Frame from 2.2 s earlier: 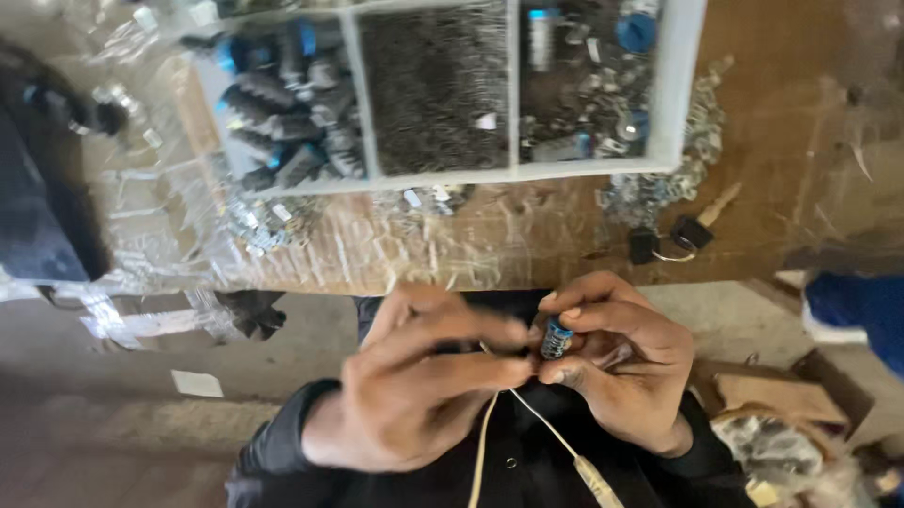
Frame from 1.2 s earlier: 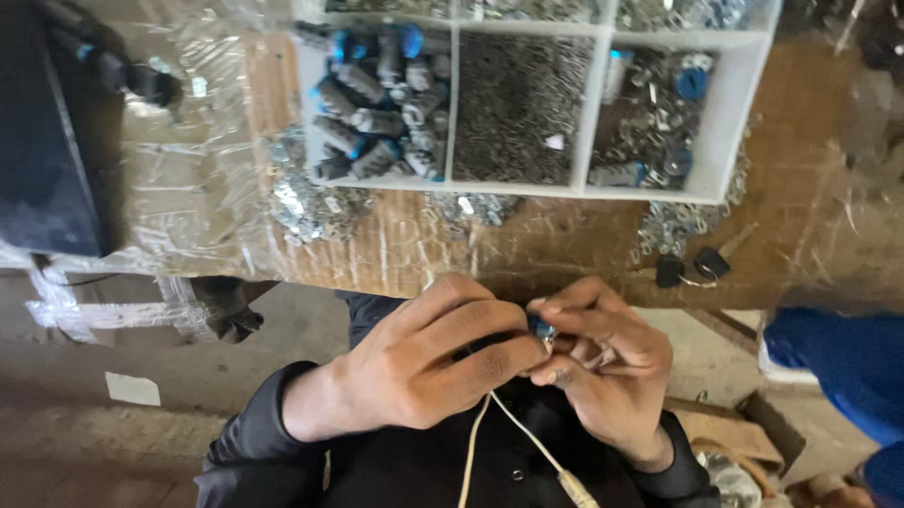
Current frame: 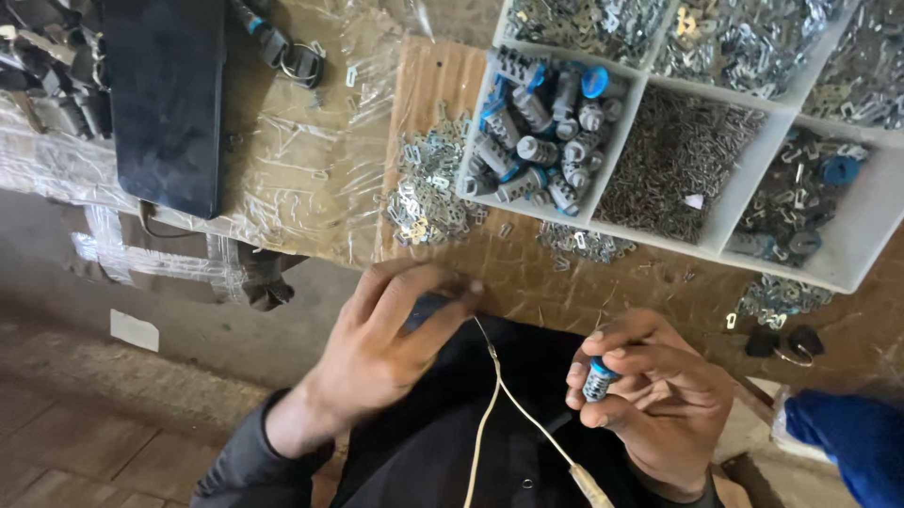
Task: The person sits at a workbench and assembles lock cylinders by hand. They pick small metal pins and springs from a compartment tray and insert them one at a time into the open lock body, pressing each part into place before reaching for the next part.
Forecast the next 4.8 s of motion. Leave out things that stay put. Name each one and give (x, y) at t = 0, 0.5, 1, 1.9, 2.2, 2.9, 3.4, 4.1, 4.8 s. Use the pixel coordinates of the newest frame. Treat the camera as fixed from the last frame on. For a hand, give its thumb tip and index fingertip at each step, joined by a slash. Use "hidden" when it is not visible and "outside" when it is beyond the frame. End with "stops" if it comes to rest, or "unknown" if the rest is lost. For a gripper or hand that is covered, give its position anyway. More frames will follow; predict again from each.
grey lock cylinder with blue cap: (597, 380) (592, 375) (597, 365) (619, 402) (618, 381) (608, 394) (608, 374) (628, 421) (582, 380)
black-headed keys on a ring: (784, 344) (784, 344) (784, 344) (784, 344) (784, 344) (784, 344) (784, 344) (784, 344) (467, 389)
left hand: (460, 326)/(471, 283) (426, 291)/(447, 276) (568, 391)/(596, 386) (512, 318)/(540, 309) (618, 408)/(645, 405) (517, 338)/(538, 311) (525, 313)/(534, 311) (610, 404)/(629, 368) (545, 403)/(542, 380)
right hand: (588, 406)/(613, 361) (589, 397)/(609, 342) (588, 387)/(612, 351) (612, 428)/(639, 379) (616, 402)/(633, 362) (608, 419)/(623, 368) (595, 392)/(623, 353) (622, 450)/(640, 402) (600, 380)/(593, 359)

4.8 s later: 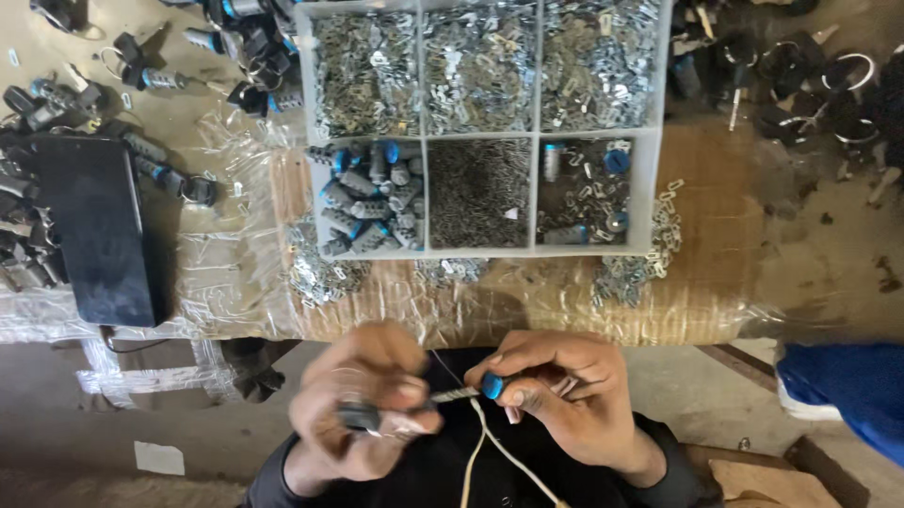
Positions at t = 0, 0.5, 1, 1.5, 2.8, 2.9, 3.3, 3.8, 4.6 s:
grey lock cylinder with blue cap: (496, 385) (455, 408) hidden hidden hidden hidden hidden hidden hidden
grey lock cylinder with blue cap: (551, 161) (551, 161) (563, 161) (578, 161) (538, 211) (535, 211) (537, 209) (527, 222) (553, 175)
black-headed keys on a ring: (379, 415) (371, 437) hidden hidden hidden hidden hidden hidden hidden
left hand: (446, 411)/(430, 389) (413, 425)/(406, 411) (198, 81)/(169, 24) (452, 202)/(456, 185) (517, 208)/(510, 185) (513, 209)/(506, 189) (516, 223)/(502, 205) (518, 230)/(507, 206) (507, 207)/(487, 190)
right hand: (512, 381)/(500, 364) (483, 389)/(476, 374) (568, 158)/(564, 138) (574, 190)/(564, 139) (538, 228)/(545, 183) (538, 230)/(546, 188) (536, 226)/(544, 188) (523, 232)/(531, 198) (545, 195)/(555, 144)

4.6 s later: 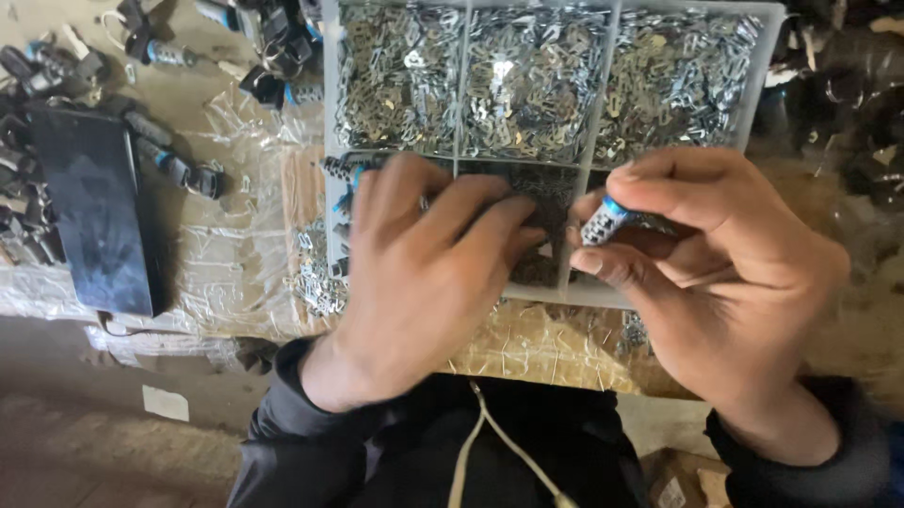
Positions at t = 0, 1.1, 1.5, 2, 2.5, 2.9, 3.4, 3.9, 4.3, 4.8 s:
grey lock cylinder with blue cap: (603, 222) (582, 247) (596, 225) (589, 238) (609, 213) (593, 230) (591, 231) (592, 236) (579, 247) (583, 259)
left hand: (541, 240)/(522, 220) (561, 262)/(543, 244) (554, 233)/(547, 215) (553, 254)/(562, 222) (538, 231)/(527, 211) (555, 259)/(547, 241) (554, 235)/(544, 214) (552, 253)/(547, 236) (560, 269)/(547, 246) (553, 279)/(545, 258)
right hand: (589, 239)/(611, 186) (566, 264)/(596, 231) (593, 243)/(624, 195) (580, 259)/(606, 224) (596, 228)/(630, 171) (593, 246)/(613, 208) (594, 246)/(613, 212) (588, 251)/(615, 212) (574, 261)/(598, 237) (573, 271)/(607, 253)

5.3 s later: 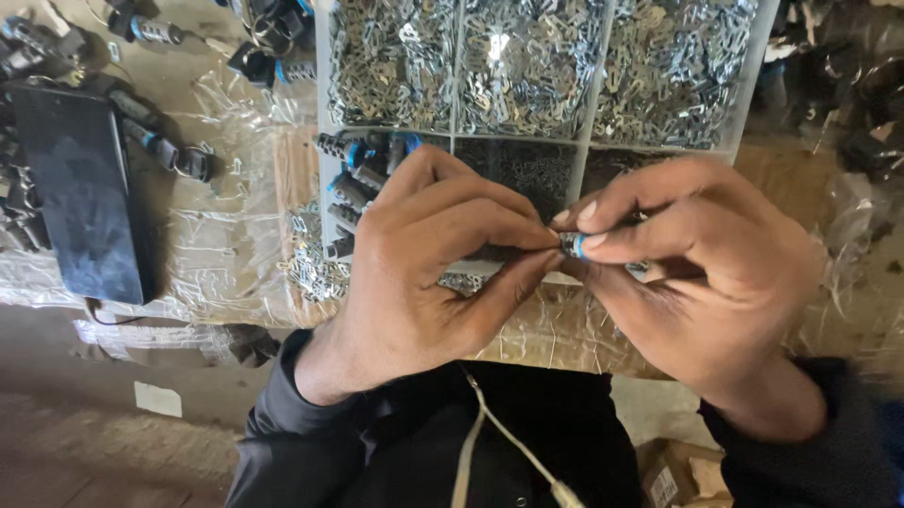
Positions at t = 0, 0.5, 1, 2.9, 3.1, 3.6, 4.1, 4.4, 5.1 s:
grey lock cylinder with blue cap: (572, 244) (612, 197) (611, 204) (617, 413) (653, 394) (775, 336) (719, 435) (581, 428) (560, 421)
black-headed keys on a ring: hidden hidden hidden hidden (396, 507) (704, 344) stops
left hand: (544, 263)/(536, 244) (537, 204)/(523, 187) (534, 227)/(520, 181) (626, 219)/(642, 214) (469, 398)/(486, 393) (596, 370)/(632, 351) (530, 365)/(548, 343) (492, 352)/(509, 308) (499, 368)/(502, 314)
right hand: (564, 256)/(602, 246) (595, 210)/(633, 164) (600, 215)/(638, 172) (599, 433)/(638, 412) (637, 417)/(682, 399) (747, 354)/(829, 354) (688, 450)/(756, 427) (570, 452)/(599, 416) (553, 444)/(572, 409)

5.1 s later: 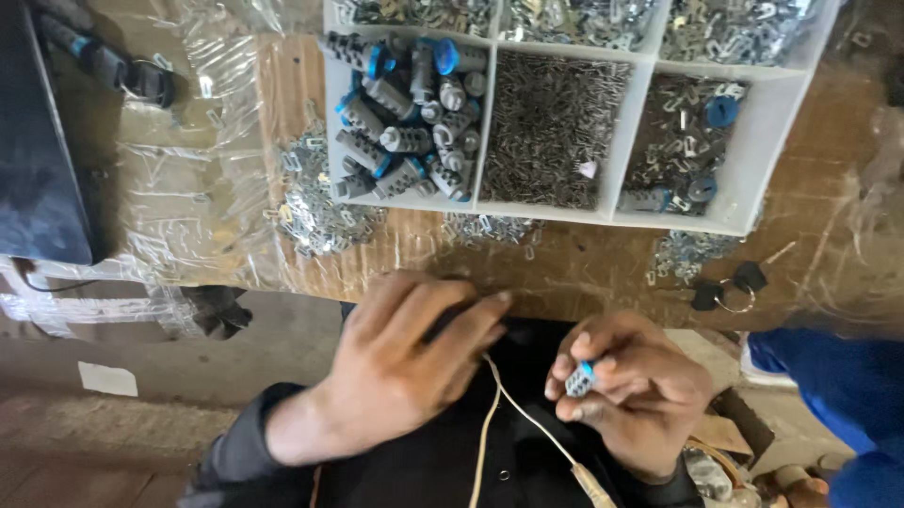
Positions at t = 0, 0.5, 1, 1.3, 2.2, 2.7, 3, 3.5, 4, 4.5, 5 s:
grey lock cylinder with blue cap: (581, 378) (565, 370) (557, 353) (539, 358) (490, 347) (516, 375) (535, 381) (577, 371) (615, 385) (652, 399) (595, 379)
left hand: (519, 326)/(527, 267) (476, 338)/(506, 303) (529, 360)/(533, 350) (523, 370)/(521, 359) (394, 299)/(380, 248) (387, 329)/(402, 302) (426, 342)/(437, 338) (574, 383)/(588, 377) (541, 407)/(564, 396) (585, 335)/(622, 303) (580, 395)/(608, 388)
right hand: (573, 401)/(595, 365) (555, 391)/(581, 361) (551, 374)/(566, 330) (544, 377)/(552, 338) (491, 374)/(496, 321) (514, 399)/(521, 355) (534, 410)/(548, 362) (568, 398)/(591, 355) (533, 414)/(552, 381) (622, 415)/(669, 384) (584, 403)/(610, 356)

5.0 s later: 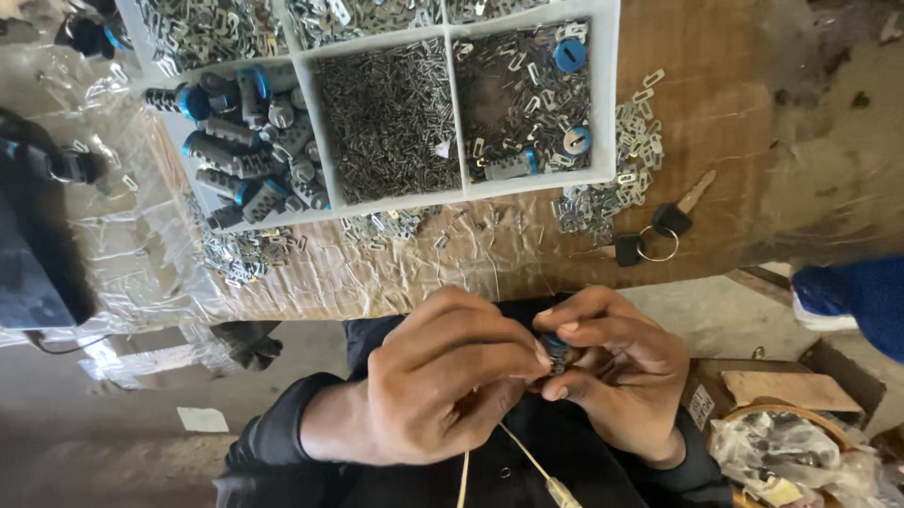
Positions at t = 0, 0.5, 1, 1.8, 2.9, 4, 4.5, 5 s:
grey lock cylinder with blue cap: (555, 353) (559, 364) (565, 347) (500, 357) (498, 340) (710, 329) (468, 341) hidden
black-headed keys on a ring: (653, 237) (653, 237) (653, 237) (653, 237) (653, 237) (654, 236) (390, 367) (384, 450)
left hand: (521, 371)/(532, 360) (525, 356)/(546, 320) (470, 328)/(481, 316) (455, 353)/(453, 325) (423, 328)/(400, 293) (608, 300)/(634, 250) (397, 378)/(360, 364) (337, 395)/(339, 400)
right hand: (551, 379)/(564, 326) (556, 384)/(575, 343) (558, 371)/(577, 322) (508, 381)/(511, 341) (498, 364)/(499, 319) (708, 354)/(717, 322) (488, 345)/(475, 306) (458, 387)/(448, 291)

